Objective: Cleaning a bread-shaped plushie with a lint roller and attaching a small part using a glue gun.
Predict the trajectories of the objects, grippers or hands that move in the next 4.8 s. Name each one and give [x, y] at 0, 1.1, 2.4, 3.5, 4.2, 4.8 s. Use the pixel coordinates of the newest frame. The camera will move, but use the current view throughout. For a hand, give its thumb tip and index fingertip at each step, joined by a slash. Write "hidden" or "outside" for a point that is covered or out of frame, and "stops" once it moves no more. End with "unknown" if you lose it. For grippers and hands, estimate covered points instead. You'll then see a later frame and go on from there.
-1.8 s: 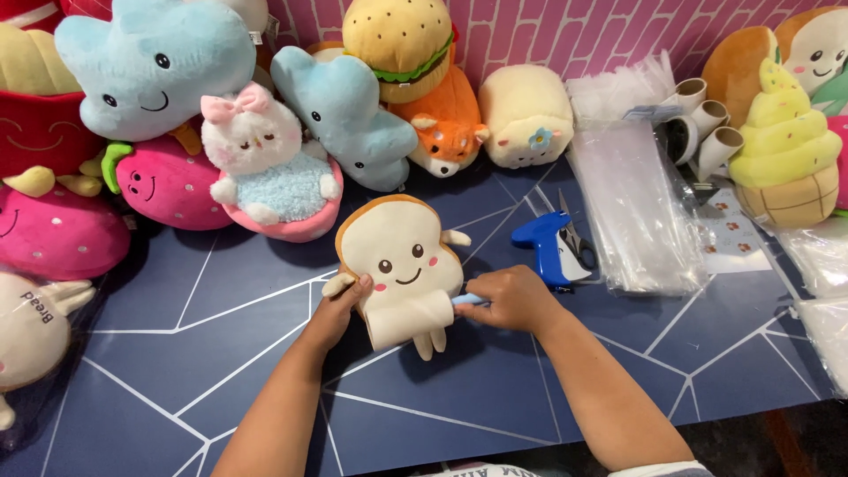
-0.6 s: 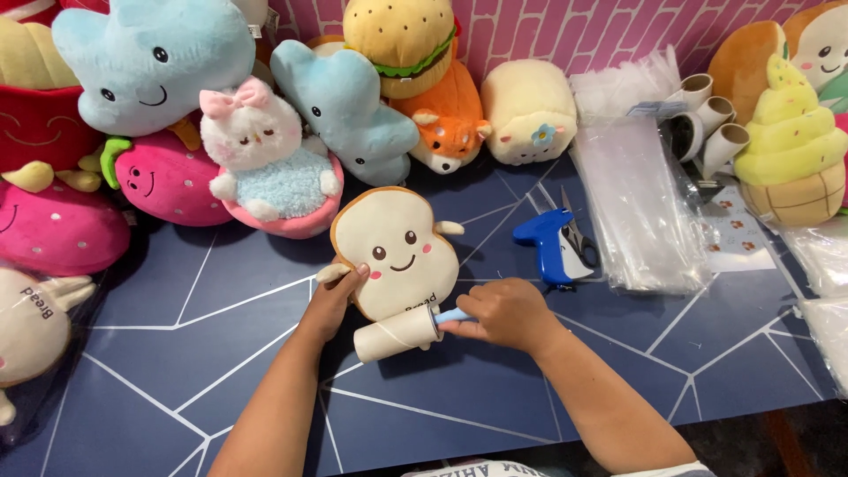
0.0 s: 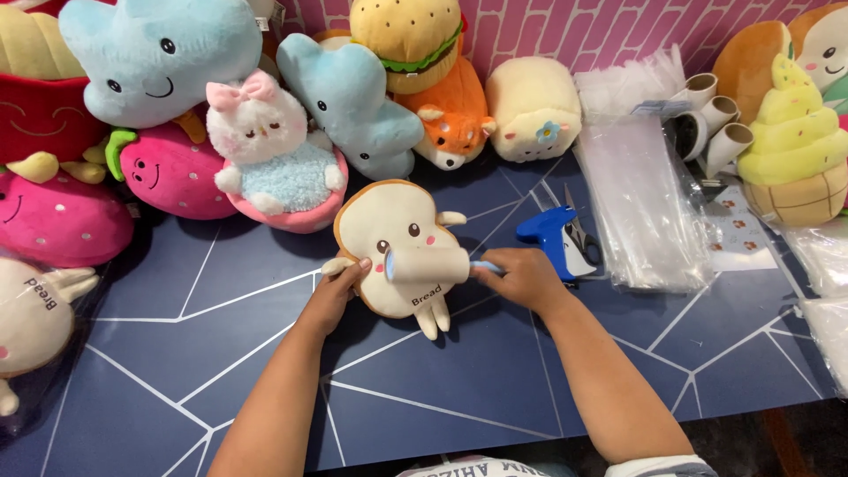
lint roller with light blue handle: [456, 266] [460, 268] [441, 272] [450, 243] [433, 294] [450, 245]
left hand: [374, 259]/[361, 243] [391, 293]/[356, 242] [396, 288]/[364, 240] [390, 272]/[361, 241] [366, 258]/[346, 257] [355, 261]/[336, 256]
right hand: [471, 271]/[483, 270] [474, 270]/[484, 274] [460, 280]/[474, 281] [473, 262]/[476, 269] [459, 289]/[463, 282] [473, 261]/[477, 259]

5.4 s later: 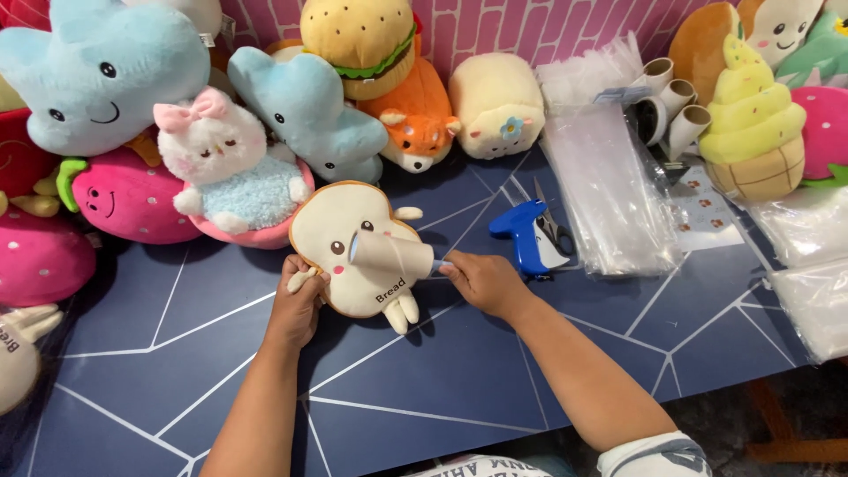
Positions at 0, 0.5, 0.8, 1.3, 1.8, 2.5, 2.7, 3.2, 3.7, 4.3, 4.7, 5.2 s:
bread-slice plushie with smiley face: [352, 249] [369, 255] [368, 255] [394, 270] [391, 328] [382, 383] [380, 399] [386, 386] [384, 390] [386, 379] stops
lint roller with light blue handle: [419, 261] [465, 215] [459, 229] [453, 242] stops
left hand: [327, 275]/[305, 271] [335, 285]/[310, 279] [337, 284]/[309, 278] [357, 310]/[331, 292] [326, 275]/[364, 251] [378, 316]/[378, 297] [377, 326]/[371, 308] [386, 321]/[373, 305] [376, 323]/[370, 312] [371, 311]/[365, 301] [376, 316]/[363, 309] [380, 331]/[366, 312]
right hand: [443, 267]/[451, 272] [481, 236]/[491, 247] [473, 251]/[488, 258] [447, 251]/[447, 228] [431, 268]/[421, 258] [384, 289]/[371, 284] [375, 303]/[360, 299] [376, 304]/[371, 297] [376, 304]/[374, 303] [423, 237]/[413, 217] [372, 301]/[362, 292] [375, 296]/[368, 296]

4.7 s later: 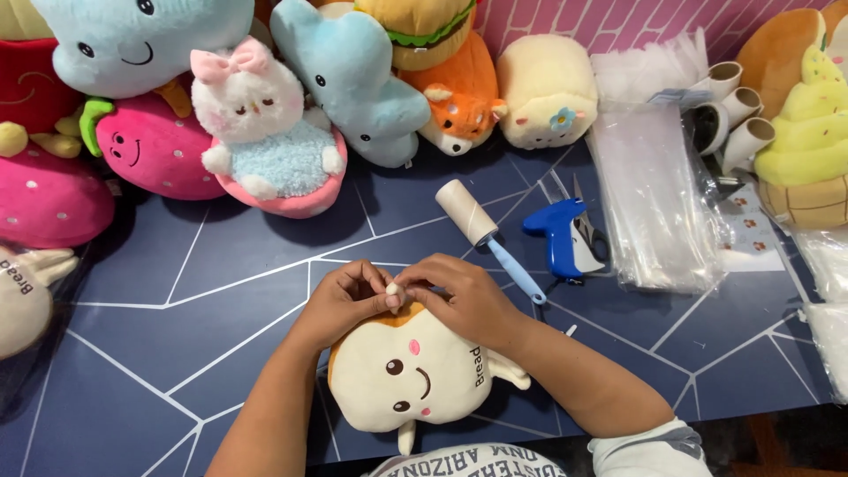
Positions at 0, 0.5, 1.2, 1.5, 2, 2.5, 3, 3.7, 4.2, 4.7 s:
bread-slice plushie with smiley face: [408, 371] [408, 372] [407, 365] [406, 363] [406, 362] [404, 342] stops
left hand: [404, 303]/[391, 294] [406, 319]/[393, 297] [403, 292]/[403, 286] [401, 292]/[397, 288] [403, 290]/[400, 286] [390, 271]/[390, 272] stops
right hand: [405, 289]/[395, 278] [408, 284]/[401, 283] [406, 284]/[399, 278] [401, 286]/[397, 275] [401, 281]/[397, 269] [535, 202]/[536, 191] [487, 259]/[482, 254] [487, 263]/[482, 258] [522, 238]/[518, 226] [588, 212]/[585, 208]

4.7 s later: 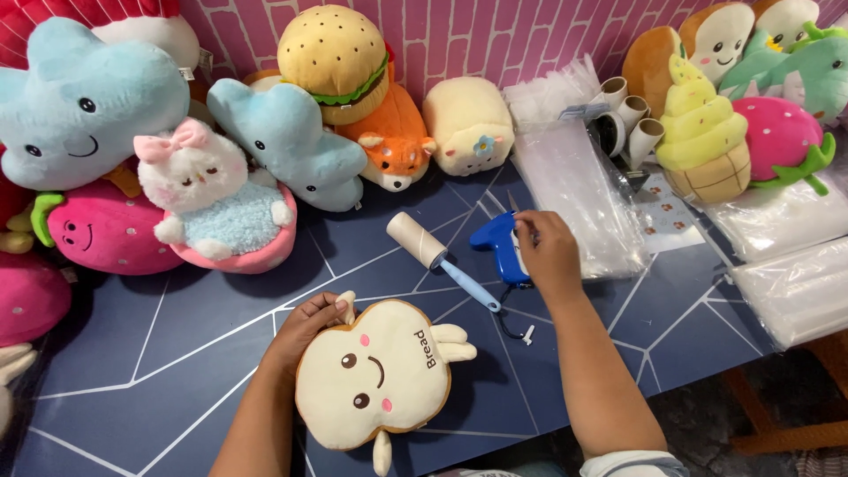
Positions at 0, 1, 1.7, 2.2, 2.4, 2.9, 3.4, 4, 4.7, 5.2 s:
bread-slice plushie with smiley face: [371, 372] [372, 373] [372, 374] [372, 372] [372, 372] [371, 372] [370, 373] [373, 373] [346, 393] outside
blue tagging gun (glue gun): [505, 244] [522, 221] [488, 235] [500, 238] stops
left hand: [348, 303]/[351, 305] [348, 303]/[349, 307] [347, 303]/[348, 307] [348, 303]/[350, 306] [348, 302]/[349, 306] [347, 302]/[349, 307] [347, 304]/[348, 308] [347, 304]/[348, 306] [293, 325]/[311, 333] outside
right hand: [518, 223]/[515, 220] [529, 234]/[527, 203] [492, 257]/[490, 225] [430, 219]/[426, 215] [421, 211]/[420, 207] [433, 184]/[436, 181] [538, 165]/[537, 160] [401, 242]/[394, 237] [353, 300]/[342, 271] [227, 453]/[190, 423]

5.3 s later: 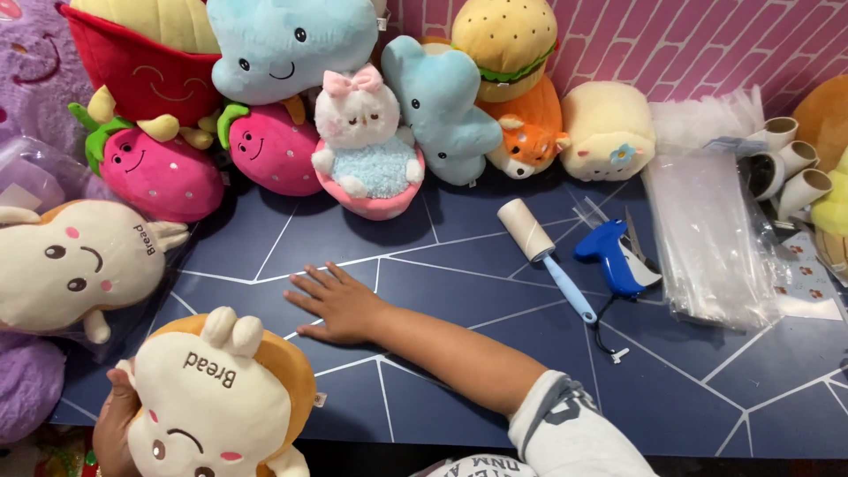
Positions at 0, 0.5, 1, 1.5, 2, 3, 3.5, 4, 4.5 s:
bread-slice plushie with smiley face: [222, 397] [260, 378] [359, 356] [423, 380] [425, 377] [425, 381] [431, 386] [430, 387] [460, 373]
right hand: [302, 333]/[288, 294] [410, 231]/[430, 200] [487, 337]/[500, 291] [760, 430]/[810, 424] [643, 361]/[655, 326] [758, 332]/[780, 313] outside [796, 429]/[842, 431] [584, 315]/[587, 297]

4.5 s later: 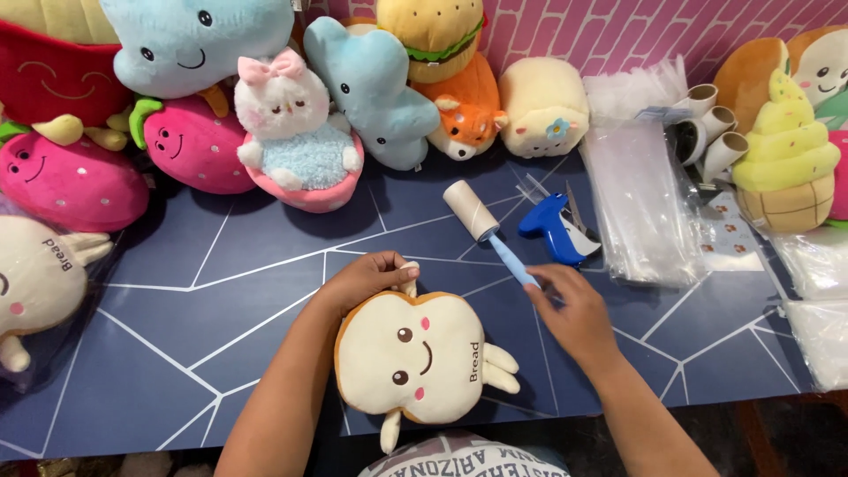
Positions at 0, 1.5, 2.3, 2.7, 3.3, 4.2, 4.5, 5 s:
bread-slice plushie with smiley face: [411, 356] [422, 344] [426, 338] [425, 335] [422, 337] [418, 337] stops
lint roller with light blue handle: [488, 233] [469, 255] [474, 252] [475, 253] [487, 239] stops
left hand: [418, 277]/[412, 279] [419, 283]/[387, 260] [417, 276]/[385, 255] [416, 273]/[385, 254] [407, 273]/[407, 262] [405, 268]/[406, 260] stops
right hand: [527, 287]/[529, 268] [483, 239]/[493, 266] [489, 235]/[499, 261] [490, 233]/[499, 258] [509, 227]/[521, 218] [686, 107]/[677, 111] [675, 111]/[661, 109] [660, 121]/[658, 120]

